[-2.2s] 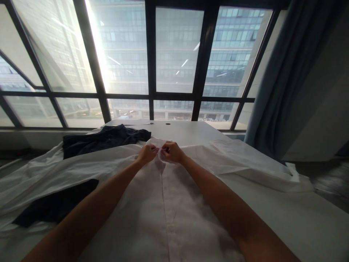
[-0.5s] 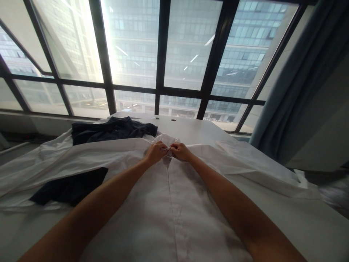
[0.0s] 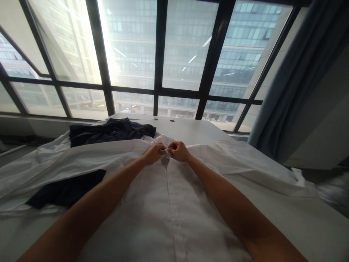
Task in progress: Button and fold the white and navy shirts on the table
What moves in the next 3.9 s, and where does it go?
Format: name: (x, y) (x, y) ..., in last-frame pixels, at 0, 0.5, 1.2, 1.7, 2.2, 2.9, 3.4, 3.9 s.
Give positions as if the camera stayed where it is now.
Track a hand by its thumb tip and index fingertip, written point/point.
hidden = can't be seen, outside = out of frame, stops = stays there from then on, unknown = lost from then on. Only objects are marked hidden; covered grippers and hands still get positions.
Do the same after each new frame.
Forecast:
white button-up shirt: (168, 196) (169, 197) (168, 188) (167, 187) (168, 189) (169, 202) (170, 199) (170, 200)
left hand: (165, 152)/(166, 152) (167, 153)/(166, 153) (158, 136)/(157, 136) (161, 138)/(156, 138) (161, 136)/(159, 129) (163, 163)/(164, 163) (165, 163)/(167, 161) (169, 160)/(167, 163)
right hand: (169, 150)/(168, 149) (170, 150)/(169, 149) (177, 141)/(174, 138) (177, 139)/(177, 140) (176, 140)/(177, 139) (166, 165)/(169, 162) (167, 166)/(170, 168) (170, 163)/(172, 167)

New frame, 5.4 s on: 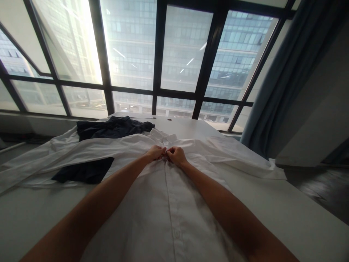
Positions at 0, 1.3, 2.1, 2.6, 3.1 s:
white button-up shirt: (167, 183) (167, 183) (167, 184) (165, 177) (166, 173)
right hand: (167, 152)/(167, 154) (168, 149)/(167, 151) (169, 151)/(169, 150) (174, 138)/(175, 138) unknown

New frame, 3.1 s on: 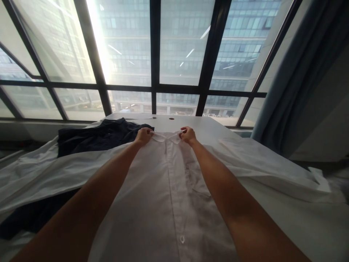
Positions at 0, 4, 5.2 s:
white button-up shirt: (170, 191) outside outside
left hand: (153, 134)/(152, 131) (139, 204)/(137, 194) (123, 165)/(129, 159)

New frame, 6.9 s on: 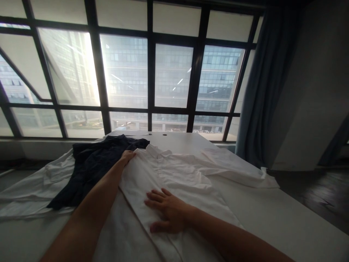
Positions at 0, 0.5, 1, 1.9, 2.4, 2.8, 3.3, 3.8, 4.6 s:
white button-up shirt: (162, 202) (158, 202) (162, 202) (164, 204) (165, 211) (165, 211) (162, 224) (158, 222) (158, 222)
right hand: (150, 235)/(143, 202) (150, 234)/(142, 202) (149, 233)/(142, 202) (162, 182)/(164, 173) unknown

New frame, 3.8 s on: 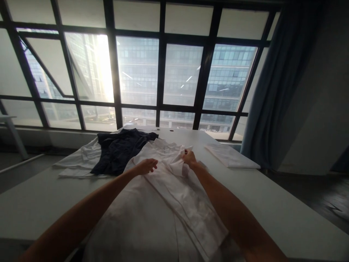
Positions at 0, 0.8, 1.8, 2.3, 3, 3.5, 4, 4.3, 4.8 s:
white button-up shirt: (166, 191) (166, 191) (166, 193) (168, 194) (164, 182) (164, 182) (165, 181) (165, 180) (166, 177)
left hand: (161, 162)/(158, 164) (139, 187)/(148, 172) (147, 204)/(143, 206) (153, 182)/(153, 171) (150, 152)/(148, 155) (149, 154)/(148, 155) (149, 148)/(148, 150) (150, 143)/(149, 146) (149, 132)/(148, 132)
right hand: (179, 152)/(180, 153) (190, 165)/(190, 160) (190, 165)/(191, 161) (191, 167)/(192, 163) (181, 144)/(183, 146) (183, 144)/(182, 143) (183, 147)/(184, 147) (184, 142)/(183, 143) (187, 134)/(187, 135)

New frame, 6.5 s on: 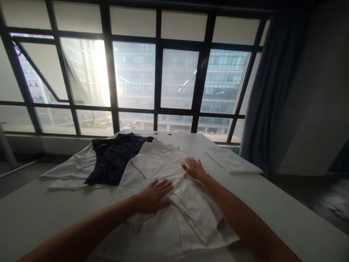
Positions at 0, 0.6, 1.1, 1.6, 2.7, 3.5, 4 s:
white button-up shirt: (167, 189) (168, 193) (167, 195) (169, 194) (176, 196) (170, 192) (171, 193)
left hand: (171, 205)/(176, 189) (128, 182)/(118, 185) (129, 196)/(119, 192) (133, 189)/(125, 189) (167, 205)/(168, 190) (168, 204)/(171, 195) (170, 202)/(171, 199)
right hand: (182, 166)/(185, 160) (202, 176)/(208, 173) (208, 186)/(215, 185) (207, 185)/(213, 185) (200, 177)/(195, 173) (170, 201)/(167, 191) (185, 226)/(176, 202)

